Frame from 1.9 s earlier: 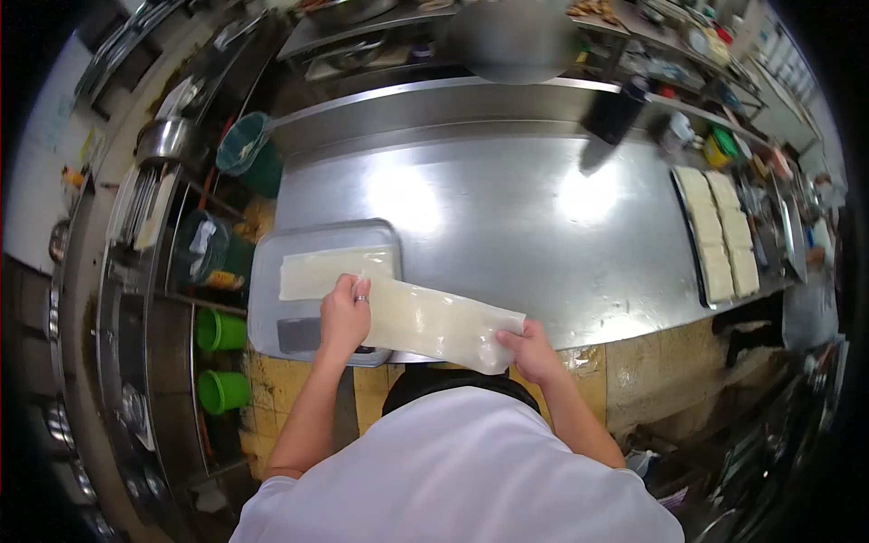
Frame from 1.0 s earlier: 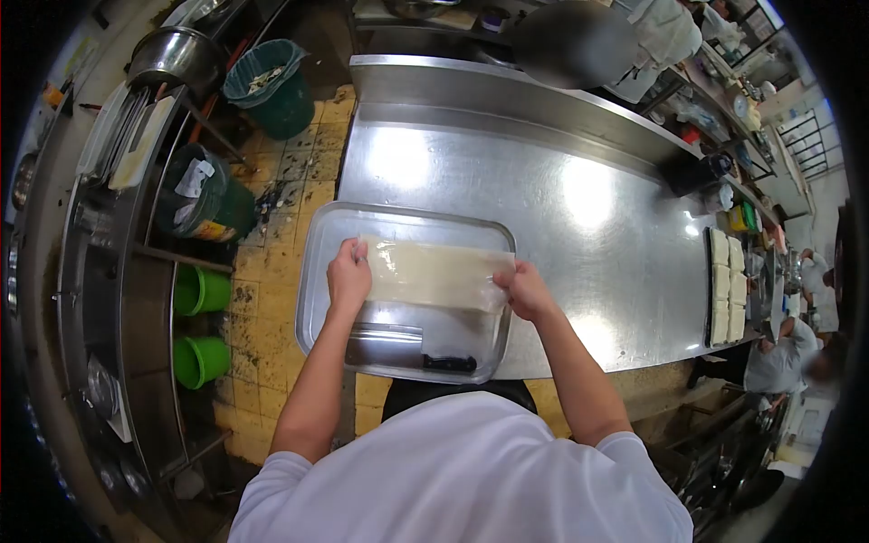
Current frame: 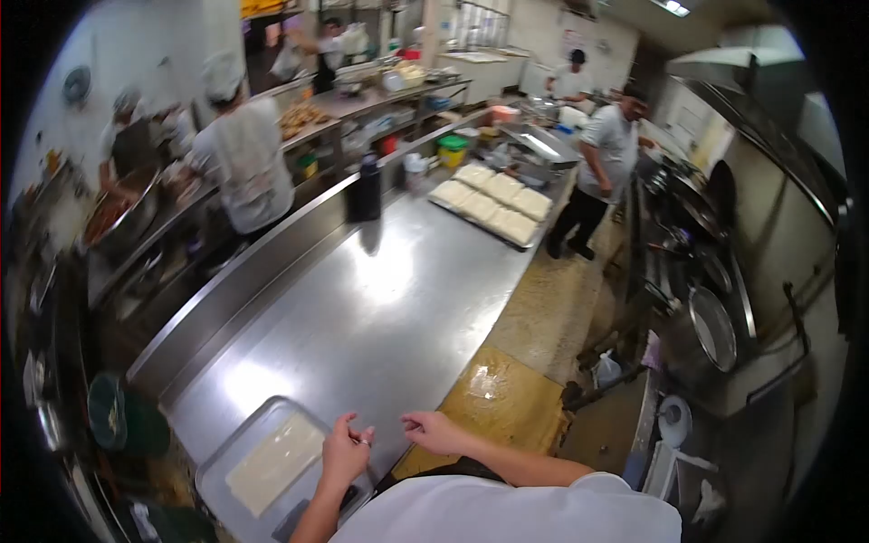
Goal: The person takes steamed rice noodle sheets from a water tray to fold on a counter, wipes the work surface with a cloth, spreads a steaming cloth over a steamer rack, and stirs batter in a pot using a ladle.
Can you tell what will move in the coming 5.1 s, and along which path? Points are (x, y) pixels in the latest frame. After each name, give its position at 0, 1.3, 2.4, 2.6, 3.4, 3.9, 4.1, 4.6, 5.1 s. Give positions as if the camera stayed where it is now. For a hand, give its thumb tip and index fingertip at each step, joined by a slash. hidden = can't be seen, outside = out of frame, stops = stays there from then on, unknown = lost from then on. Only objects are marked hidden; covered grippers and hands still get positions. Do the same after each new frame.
long metal ladle: hidden (717, 273) (715, 337) (715, 340) (729, 348) (720, 343) (709, 337) (726, 354) (714, 339)
left hand: (370, 431)/(352, 417) (677, 302)/(674, 290) (703, 303)/(701, 295) (707, 318)/(706, 310) (703, 327)/(700, 324) stops
right hand: (408, 432)/(404, 417) (690, 305)/(691, 298) (726, 345)/(730, 344) (730, 351)/(729, 352) (737, 361)/(740, 362) (736, 348)/(735, 354) (718, 351)/(720, 346) (736, 362)/(735, 367) (720, 359)/(722, 356)

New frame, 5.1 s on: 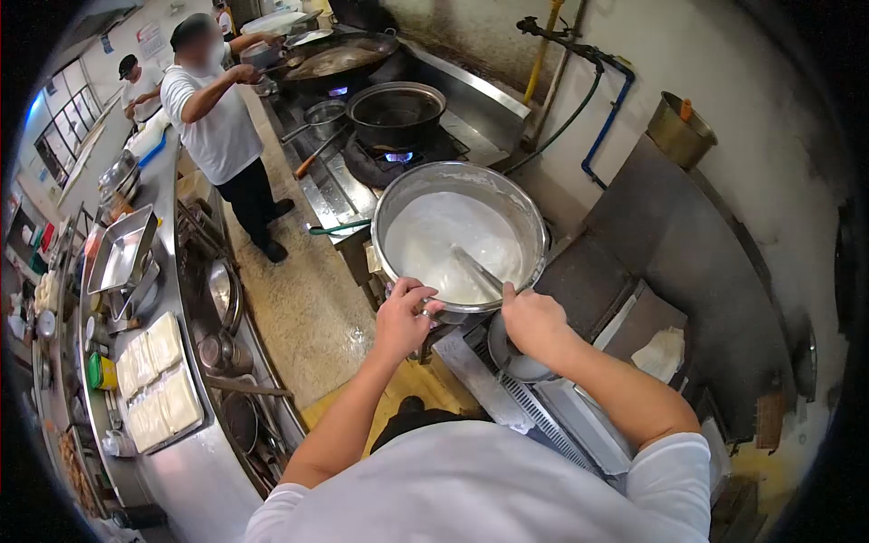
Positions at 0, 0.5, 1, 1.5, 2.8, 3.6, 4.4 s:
long metal ladle: (478, 271) (525, 277) (493, 262) (506, 286) (516, 276) (488, 270) (501, 263)
right hand: (519, 311)/(518, 291) (571, 287)/(578, 294) (532, 308)/(532, 283) (545, 295)/(554, 301) (550, 296)/(562, 300) (523, 334)/(517, 340) (532, 330)/(539, 309)

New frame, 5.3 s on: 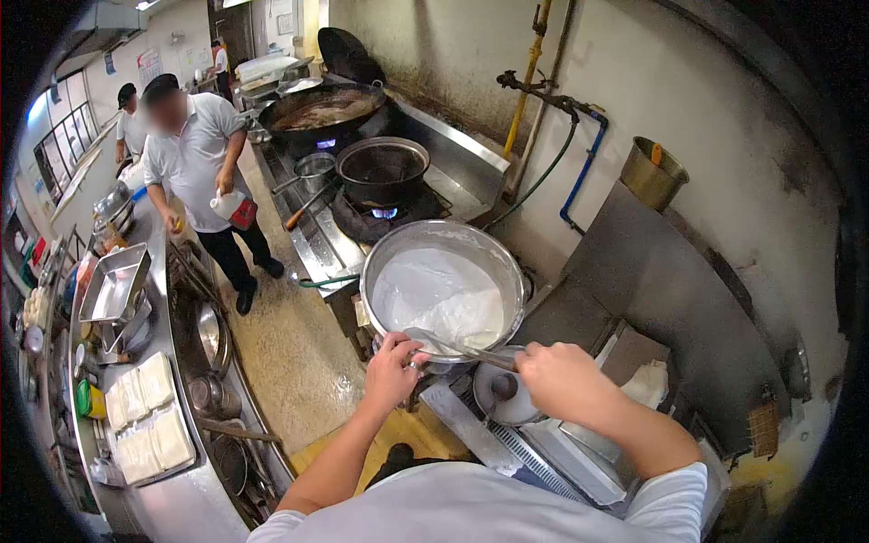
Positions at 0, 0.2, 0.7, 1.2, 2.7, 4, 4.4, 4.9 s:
long metal ladle: (462, 350) (452, 339) (495, 318) (457, 338) (474, 323) (461, 358) stops
stainless steel steamer lid: (627, 373) (627, 373) (627, 373) (627, 373) (627, 373) (627, 373) (627, 373) (683, 409)
left hand: (426, 356)/(419, 347) (425, 355)/(418, 346) (426, 355)/(419, 347) (425, 356)/(419, 347) (425, 357)/(419, 349) (543, 453)/(550, 445) (603, 467)/(607, 460) (576, 471)/(573, 464)
right hand: (535, 381)/(531, 367) (504, 376)/(499, 357) (534, 347)/(533, 344) (495, 370)/(495, 361) (504, 404)/(504, 396) (600, 439)/(611, 423) (661, 419)/(665, 416) (653, 387)/(654, 393)

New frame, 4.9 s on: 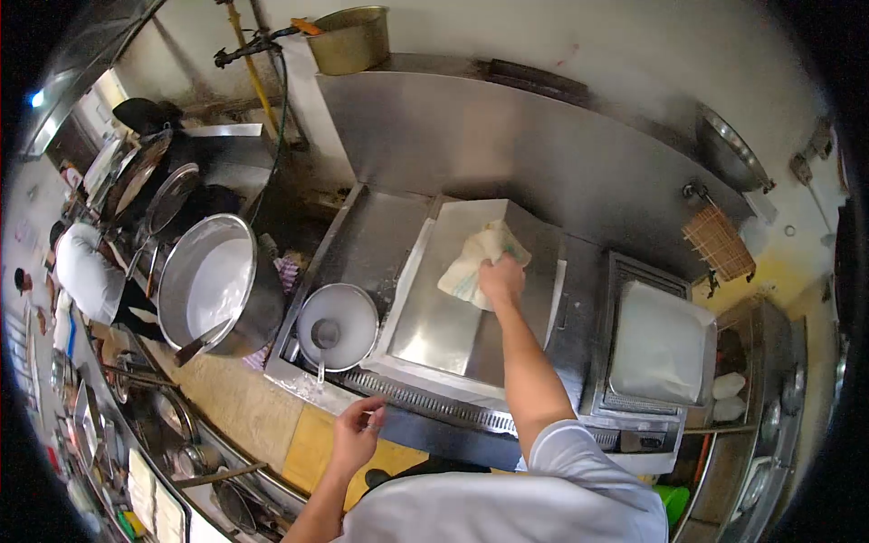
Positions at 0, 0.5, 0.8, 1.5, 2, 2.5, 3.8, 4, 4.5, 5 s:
stainless steel steamer lid: (478, 291) (466, 275) (321, 315) (179, 538) outside outside outside stops
cream towel with blue stripe: (482, 263) (469, 259) (344, 318) outside outside outside outside stops
left hand: (382, 412)/(381, 402) (337, 435)/(336, 424) (301, 485)/(297, 472) outside outside outside outside outside (422, 514)/(417, 500) (501, 436)/(503, 422)
right hand: (486, 261)/(498, 265) (466, 271)/(486, 271) (338, 377)/(365, 375) outside outside outside outside outside (448, 517)/(447, 501) (589, 388)/(600, 376)

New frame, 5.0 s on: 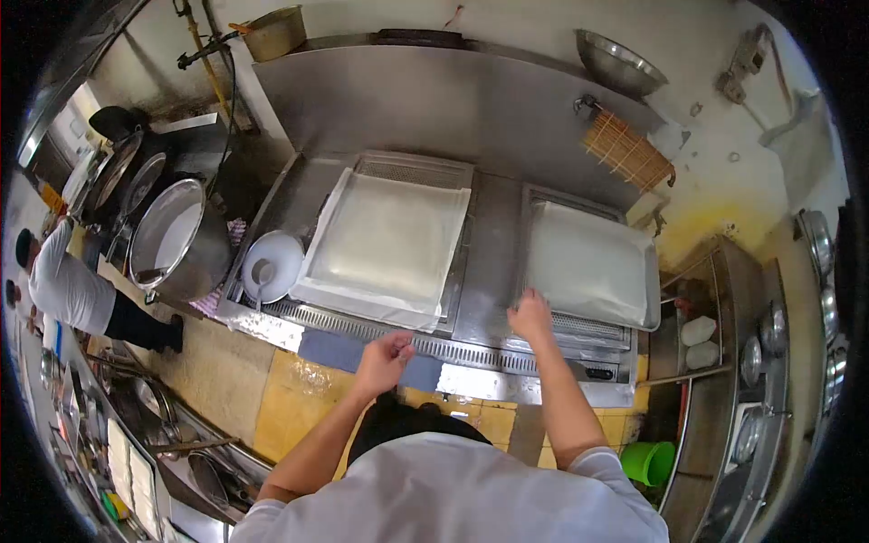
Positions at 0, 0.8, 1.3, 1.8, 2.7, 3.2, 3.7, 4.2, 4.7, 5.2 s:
white steaming cloth: (387, 247) (387, 247) (391, 234) (344, 248) outside outside outside outside outside outside
flat translucent rice noodle sheet: (390, 242) (390, 242) (390, 233) (346, 252) outside outside outside outside stops
left hand: (407, 349)/(409, 335) (329, 168)/(325, 168) (337, 169)/(338, 165) (218, 241)/(217, 244) unknown
right hand: (509, 309)/(523, 298) (473, 194)/(479, 195) (476, 188)/(479, 188) (451, 189)/(455, 187) unknown

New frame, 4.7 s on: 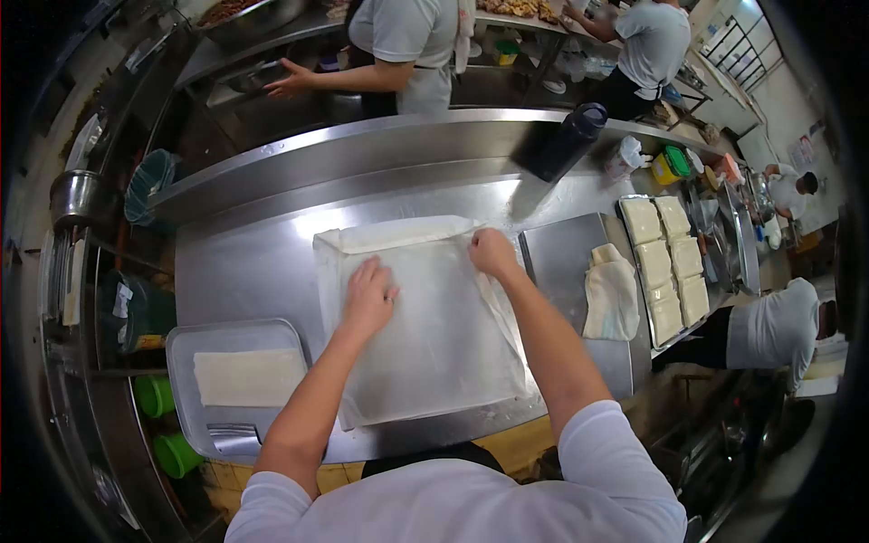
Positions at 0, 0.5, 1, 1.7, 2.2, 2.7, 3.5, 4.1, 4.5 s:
white steaming cloth: (424, 320) (424, 321) (420, 321) (419, 331) (412, 333) (418, 374) (438, 391) (438, 391) hidden
left hand: (392, 288)/(385, 269) (393, 261)/(380, 232) (333, 263)/(324, 238) (317, 313)/(320, 308) (321, 303)/(318, 297) (344, 437)/(339, 430) (498, 541)/(509, 530) outside outside
right hand: (474, 244)/(482, 244) (458, 248)/(472, 228) (484, 239)/(499, 218) (504, 285)/(499, 277) (450, 304)/(451, 271) (501, 406)/(499, 405) outside/(525, 534) outside outside

